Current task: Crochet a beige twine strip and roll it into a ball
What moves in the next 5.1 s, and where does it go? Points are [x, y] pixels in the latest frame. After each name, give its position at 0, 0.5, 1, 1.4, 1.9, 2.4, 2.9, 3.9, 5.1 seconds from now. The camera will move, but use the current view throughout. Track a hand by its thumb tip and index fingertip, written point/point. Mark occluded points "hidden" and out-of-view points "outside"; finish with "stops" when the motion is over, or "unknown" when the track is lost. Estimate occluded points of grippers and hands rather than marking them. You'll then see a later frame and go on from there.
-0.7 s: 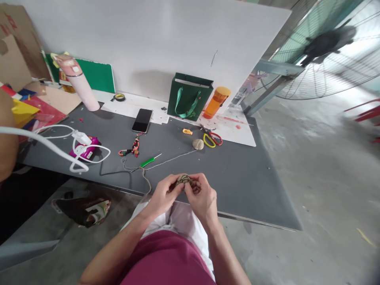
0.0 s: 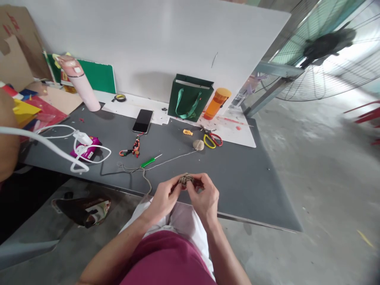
left hand: [183, 183]/[191, 177] [185, 185]/[191, 183] [181, 181]/[190, 178] [185, 187]/[190, 176] [181, 188]/[189, 177] [179, 185]/[183, 186] [177, 185]/[181, 188] [176, 183]/[176, 192] [175, 187]/[179, 183]
right hand: [191, 182]/[189, 182] [189, 184]/[182, 177] [189, 183]/[186, 179] [188, 182]/[186, 181] [189, 184]/[182, 178] [185, 185]/[180, 180] [184, 183]/[181, 183] [186, 185]/[179, 179] [187, 182]/[183, 178]

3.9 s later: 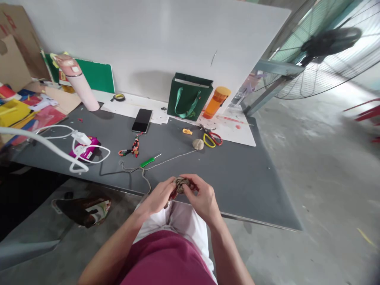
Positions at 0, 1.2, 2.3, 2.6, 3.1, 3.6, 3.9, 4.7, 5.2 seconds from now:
left hand: [175, 183]/[175, 192] [175, 187]/[179, 183] [177, 186]/[181, 177] [177, 185]/[178, 173] [178, 184]/[181, 178] [180, 183]/[183, 177] [176, 180]/[182, 178] stops

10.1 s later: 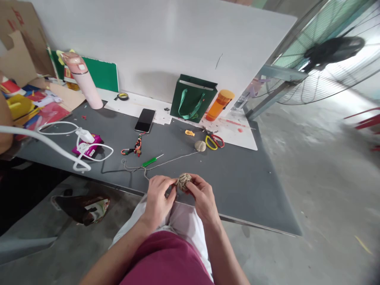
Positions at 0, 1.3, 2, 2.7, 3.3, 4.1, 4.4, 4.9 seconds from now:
left hand: [172, 185]/[178, 183] [176, 184]/[180, 174] stops

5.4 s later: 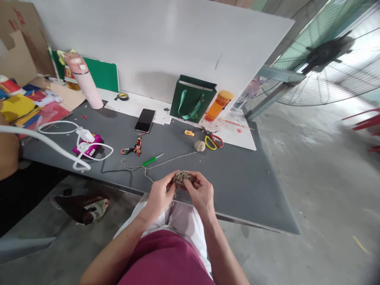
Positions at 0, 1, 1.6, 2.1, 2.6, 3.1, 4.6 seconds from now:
crocheted beige twine roll: [183, 179] [180, 175] [179, 173] [184, 171] [183, 172] [186, 147] [189, 142]
left hand: [175, 184]/[180, 172] [177, 177]/[180, 169] [176, 175]/[179, 168] [181, 178]/[182, 167] [180, 176]/[181, 167] [184, 146]/[187, 145] [186, 140]/[193, 143]
right hand: [185, 180]/[182, 176] [184, 175]/[181, 171] [182, 175]/[180, 170] [185, 175]/[181, 165] [184, 175]/[179, 166] [185, 155]/[185, 141] [190, 147]/[191, 134]

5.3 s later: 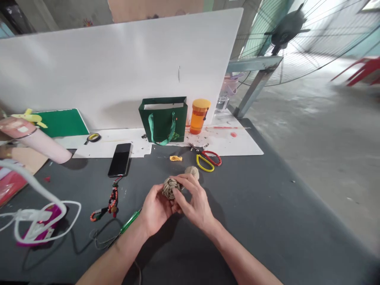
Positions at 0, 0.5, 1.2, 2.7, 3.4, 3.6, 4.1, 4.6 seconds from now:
crocheted beige twine roll: [172, 188] [196, 237] [158, 179] [165, 177] stops
left hand: [166, 182]/[173, 186] [198, 224]/[211, 239] [153, 175]/[165, 172] [166, 179]/[165, 170] stops
right hand: [179, 186]/[172, 178] [208, 164]/[207, 168] [172, 157]/[174, 152] [166, 177]/[167, 171] [170, 183]/[168, 173] [169, 181]/[165, 182] [168, 180]/[163, 182] [169, 179]/[167, 184]

